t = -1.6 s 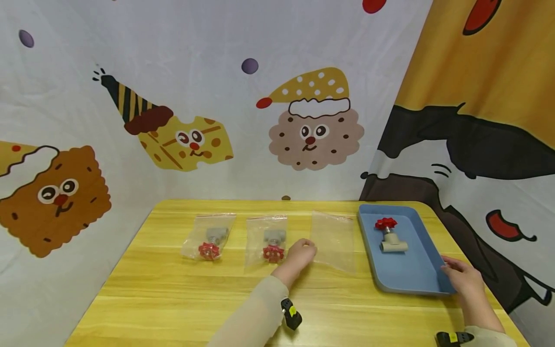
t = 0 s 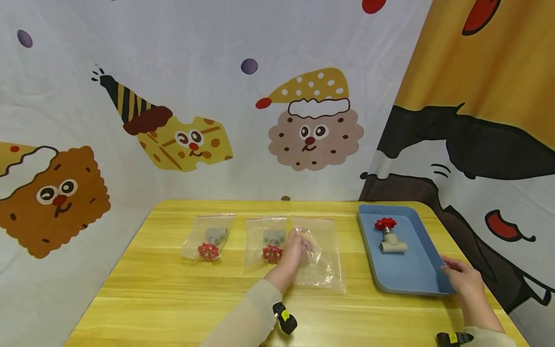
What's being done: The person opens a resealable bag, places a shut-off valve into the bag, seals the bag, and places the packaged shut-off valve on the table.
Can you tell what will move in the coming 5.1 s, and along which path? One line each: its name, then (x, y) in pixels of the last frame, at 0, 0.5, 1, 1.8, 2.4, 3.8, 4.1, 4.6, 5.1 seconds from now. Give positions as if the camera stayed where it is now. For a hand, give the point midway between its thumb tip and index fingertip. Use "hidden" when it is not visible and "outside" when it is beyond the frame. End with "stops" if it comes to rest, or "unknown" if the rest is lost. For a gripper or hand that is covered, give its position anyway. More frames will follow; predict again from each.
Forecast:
clear resealable bag with red zip strip: (317, 253) (311, 245) (307, 241) (286, 246) (283, 249) (282, 249) (281, 256) (277, 260) (274, 262)
left hand: (309, 234) (304, 224) (298, 225) (279, 225) (276, 229) (267, 226) (283, 236) (280, 240) (282, 243)
right hand: (447, 263) (448, 264) (447, 264) (430, 246) (343, 232) (305, 235) (302, 242) (297, 250) (298, 250)

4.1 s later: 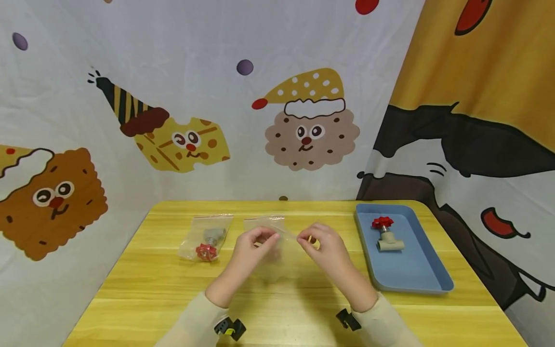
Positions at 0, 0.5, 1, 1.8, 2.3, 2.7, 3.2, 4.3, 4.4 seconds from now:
clear resealable bag with red zip strip: (277, 255) (274, 260) (271, 262) (270, 263) (276, 270) (277, 272) (280, 271) (279, 275) (276, 273)
left hand: (280, 236) (277, 239) (279, 242) (284, 247) (282, 253) (277, 261) (279, 257) (279, 232) (279, 231)
right hand: (299, 241) (294, 249) (295, 250) (292, 250) (299, 246) (307, 243) (312, 241) (305, 240) (300, 243)

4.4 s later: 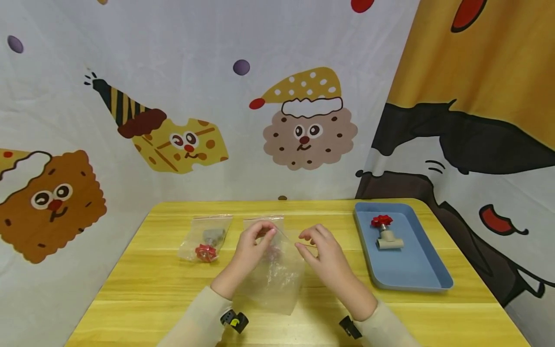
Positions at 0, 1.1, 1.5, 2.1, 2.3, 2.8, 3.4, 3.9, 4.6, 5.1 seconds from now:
clear resealable bag with red zip strip: (275, 273) (271, 266) (271, 261) (276, 258) stops
right hand: (299, 242) (290, 255) (293, 264) (291, 262) (300, 251) (347, 232) (369, 230) (375, 228) (388, 231) (390, 237)

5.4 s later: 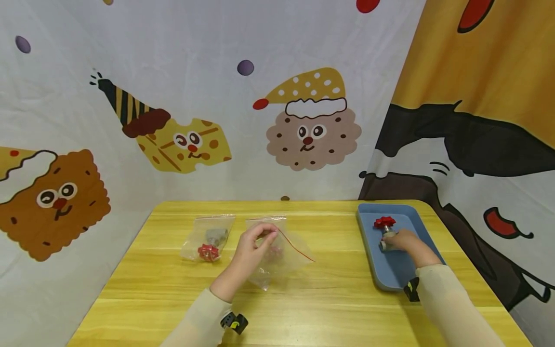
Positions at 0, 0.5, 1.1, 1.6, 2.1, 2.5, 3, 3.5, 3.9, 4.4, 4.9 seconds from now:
beige shut-off valve with red handwheel: (388, 234) (389, 232) (391, 223) (379, 224) (365, 230) (352, 232) (335, 232) (323, 230) (313, 232) (310, 232) (306, 240)
right hand: (396, 240) (397, 236) (396, 224) (385, 224) (373, 227) (362, 230) (344, 234) (330, 239) (321, 241) (317, 242) (312, 248)

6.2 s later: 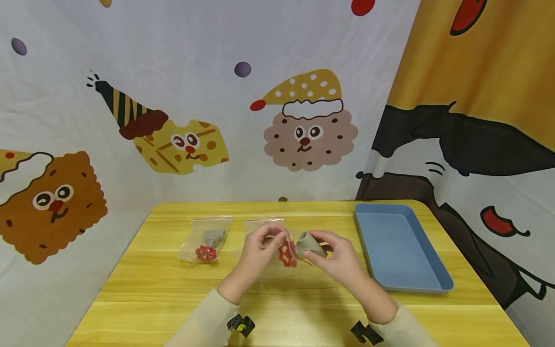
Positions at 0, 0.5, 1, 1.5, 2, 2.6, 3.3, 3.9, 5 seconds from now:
clear resealable bag with red zip strip: (271, 257) (268, 255) (269, 256) (271, 256) (275, 252) (279, 251) (291, 253) (298, 256) (289, 263)
beige shut-off valve with red handwheel: (300, 250) (298, 251) (293, 258) (290, 257) (286, 254) (279, 253) (288, 263) (297, 264) (287, 271)
left hand: (287, 235) (291, 237) (293, 237) (290, 236) (288, 234) (281, 231) (272, 231) (278, 235) (291, 242)
right hand: (306, 244) (301, 246) (296, 251) (295, 254) (304, 252) (313, 261) (330, 243) (336, 242) (295, 246)

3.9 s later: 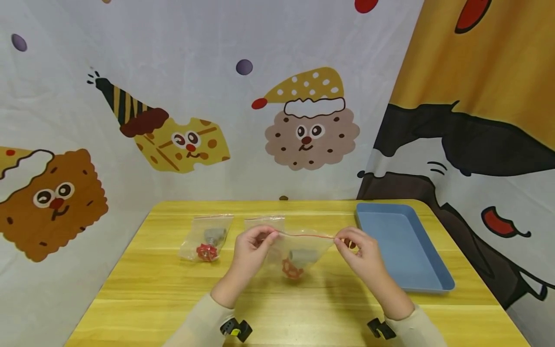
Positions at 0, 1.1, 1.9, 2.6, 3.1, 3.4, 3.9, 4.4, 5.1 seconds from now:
clear resealable bag with red zip strip: (299, 255) (289, 263) (288, 264) (288, 263) (287, 263) (288, 264) stops
beige shut-off valve with red handwheel: (297, 263) (288, 271) stops
left hand: (279, 234) (292, 242) (293, 244) (295, 244) (294, 243) (292, 241) stops
right hand: (337, 242) (295, 245) (295, 246) (295, 245) (301, 250) (303, 251) (308, 252) (310, 254) (318, 257)

